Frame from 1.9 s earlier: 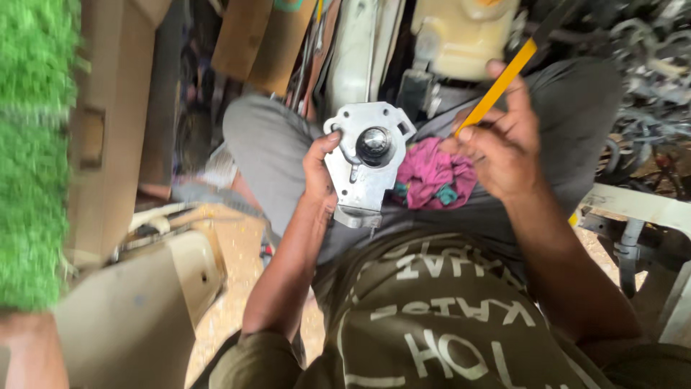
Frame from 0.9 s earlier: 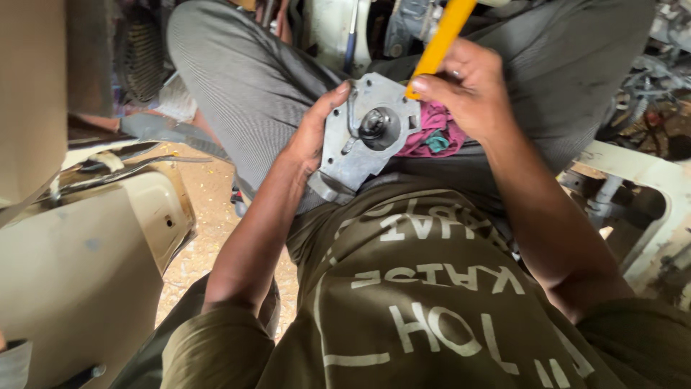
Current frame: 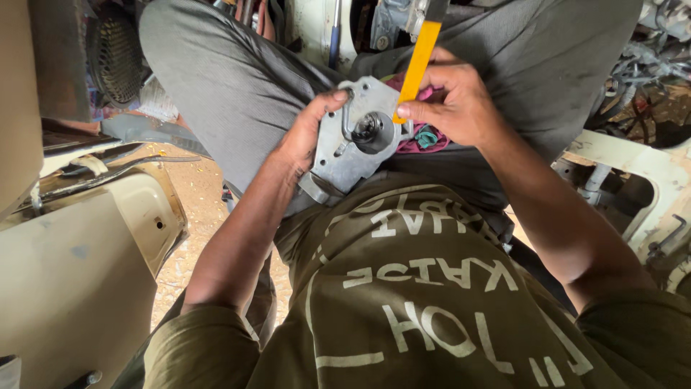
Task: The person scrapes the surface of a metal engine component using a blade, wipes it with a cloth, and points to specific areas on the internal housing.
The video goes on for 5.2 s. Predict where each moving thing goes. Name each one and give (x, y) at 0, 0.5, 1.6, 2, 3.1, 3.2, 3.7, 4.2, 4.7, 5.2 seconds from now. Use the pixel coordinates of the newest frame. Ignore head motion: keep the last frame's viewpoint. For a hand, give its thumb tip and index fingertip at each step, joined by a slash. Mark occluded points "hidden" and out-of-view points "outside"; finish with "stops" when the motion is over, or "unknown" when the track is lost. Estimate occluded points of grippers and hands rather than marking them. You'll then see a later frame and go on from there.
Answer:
silver metal engine housing: (356, 138) (354, 134) (343, 140) (344, 139) (344, 139) (342, 142) (349, 139) (355, 130) (351, 128) (308, 82)
yellow and black scraper blade: (423, 49) (439, 81) (369, 70) (361, 77) (382, 97) (373, 104) (335, 184) (346, 168) outside outside
left hand: (338, 94)/(366, 103) (330, 93)/(359, 97) (308, 78)/(354, 88) (311, 78)/(355, 87) (291, 80)/(350, 84) (291, 82)/(349, 84) (297, 85)/(354, 88) (321, 88)/(357, 100) (308, 84)/(347, 82) (225, 45)/(278, 20)
right hand: (400, 111)/(408, 99) (400, 128)/(405, 116) (355, 100)/(355, 95) (355, 107)/(355, 100) (357, 112)/(360, 104) (353, 121)/(359, 114) (349, 203)/(351, 187) (361, 202)/(349, 199) outside outside

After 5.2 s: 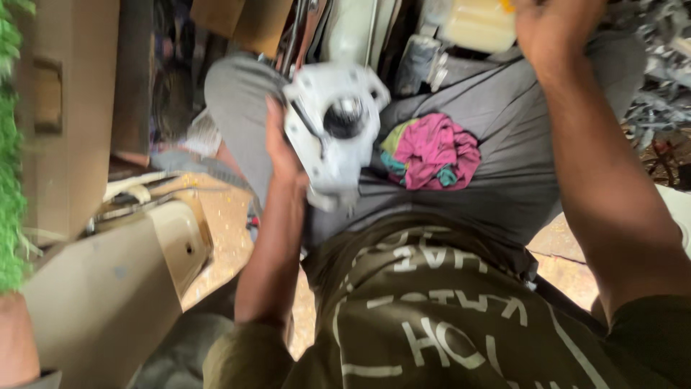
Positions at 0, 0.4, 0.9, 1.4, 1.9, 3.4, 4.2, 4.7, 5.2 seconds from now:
silver metal engine housing: (335, 130) (317, 107) (359, 124) (381, 134) (380, 136) (398, 150) (371, 142) (354, 114) (359, 94)
yellow and black scraper blade: (507, 5) outside stops
pink, teal and yellow cloth: (432, 152) (413, 167) (425, 201) (372, 168) (349, 160) (373, 168) (432, 190) (453, 204) (385, 182)
left hand: (266, 99)/(313, 78) (240, 93)/(281, 67) (277, 106)/(332, 76) (315, 125)/(354, 94) (323, 122)/(372, 116) (354, 120)/(388, 120) (321, 133)/(350, 94) (308, 195)/(320, 79) (302, 140)/(318, 59)
right hand: (506, 4)/(516, 7) (416, 157)/(415, 146) (434, 159)/(429, 150) (334, 130)/(331, 125) (350, 145)/(350, 133) (391, 167)/(387, 157) (448, 181)/(443, 176) (462, 188)/(455, 178) (408, 154)/(400, 143)

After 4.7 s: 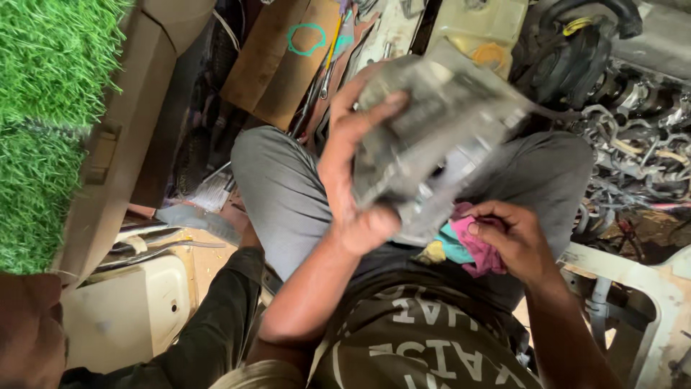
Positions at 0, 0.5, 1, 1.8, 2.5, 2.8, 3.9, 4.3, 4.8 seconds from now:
silver metal engine housing: (432, 140) (414, 124) (503, 240) (423, 144) (407, 143) (399, 161) (427, 221) (408, 215) (405, 214)
pink, teal and yellow cloth: (470, 240) (440, 203) (471, 212) (520, 225) (449, 206) (453, 216) (445, 194) (418, 194) (423, 205)
left hand: (386, 207)/(394, 105) (359, 156)/(377, 87) (268, 177)/(294, 142) (333, 167)/(361, 92) (339, 152)/(367, 113) (336, 146)/(369, 117) (311, 206)/(314, 196) (400, 173)/(409, 159) (394, 172)/(409, 159)
right hand: (474, 227)/(467, 216) (450, 186)/(447, 174) (605, 197)/(605, 186) (564, 223)/(570, 214) (416, 243)/(389, 216) (465, 200)/(451, 194) (426, 162)/(439, 148) (413, 167)/(417, 158) (416, 185)/(415, 163)

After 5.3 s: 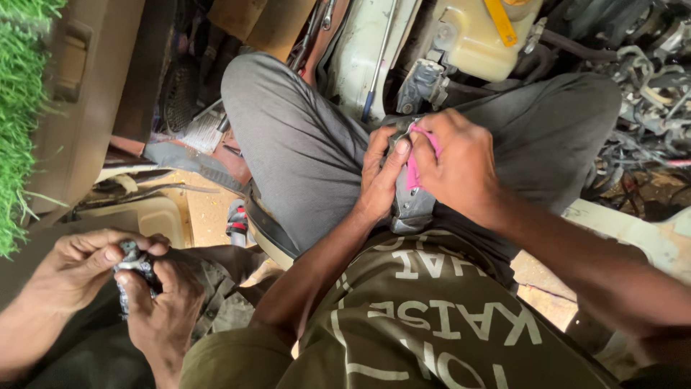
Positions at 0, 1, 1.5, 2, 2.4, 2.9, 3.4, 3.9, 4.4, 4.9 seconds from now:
silver metal engine housing: (408, 186) (409, 180) (451, 160) (429, 97) (401, 114) (403, 127) (400, 139) stops
pink, teal and yellow cloth: (421, 157) (419, 125) (497, 135) (445, 166) (479, 147) (448, 141) (444, 151) (452, 157) (462, 168) (448, 165)
left hand: (405, 147)/(408, 137) (385, 140)/(406, 128) (434, 109)/(453, 113) (373, 107)/(405, 87) (364, 71)/(395, 75) (377, 87)/(406, 101) (388, 102)/(411, 116) (384, 103)/(401, 113) stops
right hand: (414, 137)/(417, 127) (429, 115)/(410, 109) (477, 115)/(470, 114) (507, 104)/(489, 102) (529, 104)/(502, 114) (433, 137)/(439, 125) (422, 142)/(426, 140) (444, 166)/(434, 152) (477, 162)/(474, 156) (441, 158)/(442, 150)

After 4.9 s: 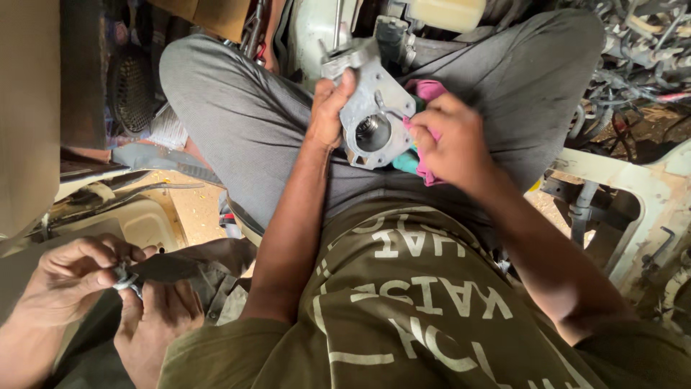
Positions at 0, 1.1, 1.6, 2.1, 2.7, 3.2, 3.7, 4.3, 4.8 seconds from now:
silver metal engine housing: (373, 108) (376, 80) (371, 103) (363, 89) (360, 86) (370, 78) (361, 79) (347, 73) (350, 77)
pink, teal and yellow cloth: (423, 130) (427, 117) (432, 119) (429, 119) (414, 133) (417, 120) (422, 119) (422, 126) (414, 120)
left hand: (346, 75)/(368, 80) (344, 66)/(379, 72) (335, 60)/(373, 68) (308, 58)/(350, 49) (297, 58)/(337, 38) (322, 57)/(352, 76) (315, 54)/(339, 75) (276, 58)/(309, 30) (277, 76)/(293, 40)
right hand: (415, 123)/(415, 114) (356, 136)/(360, 96) (410, 173)/(396, 164) (385, 167)/(365, 157) (400, 134)/(403, 122) (360, 146)/(371, 125) (380, 163)/(392, 158) (437, 111)/(444, 100) (386, 136)/(383, 122)

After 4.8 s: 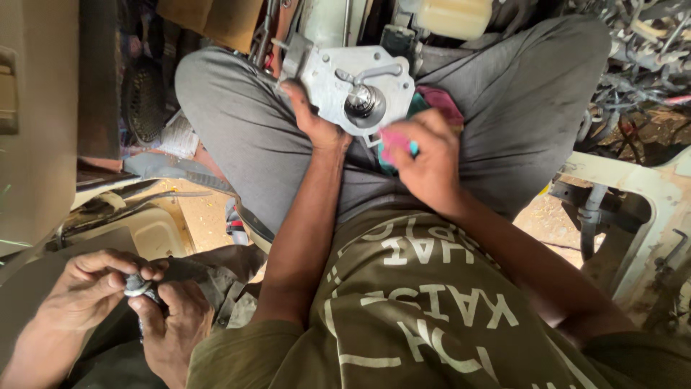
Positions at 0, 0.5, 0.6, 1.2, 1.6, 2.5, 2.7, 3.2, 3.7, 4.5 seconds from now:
silver metal engine housing: (354, 86) (329, 58) (328, 61) (333, 58) (344, 64) (362, 80) (360, 81) (362, 82) (359, 79) (354, 73)
yellow and black scraper blade: hidden outside outside outside outside outside outside outside outside (396, 3)
pink, teal and yellow cloth: (416, 128) (401, 138) stops
left hand: (284, 85)/(299, 51) (257, 47)/(282, 17) (257, 37)/(288, 12) (264, 34)/(286, 16) (279, 29)/(320, 16) (311, 34)/(355, 28) (309, 33)/(352, 26) (314, 36)/(353, 31) (307, 37)/(350, 29) (302, 35)/(347, 27)
right hand: (390, 144)/(388, 131) (470, 29)/(470, 28) outside outside (445, 43)/(449, 29) (359, 17)/(363, 7) (352, 39)/(350, 28) (352, 30)/(354, 24) (361, 36)/(364, 32) (357, 58)/(358, 53)

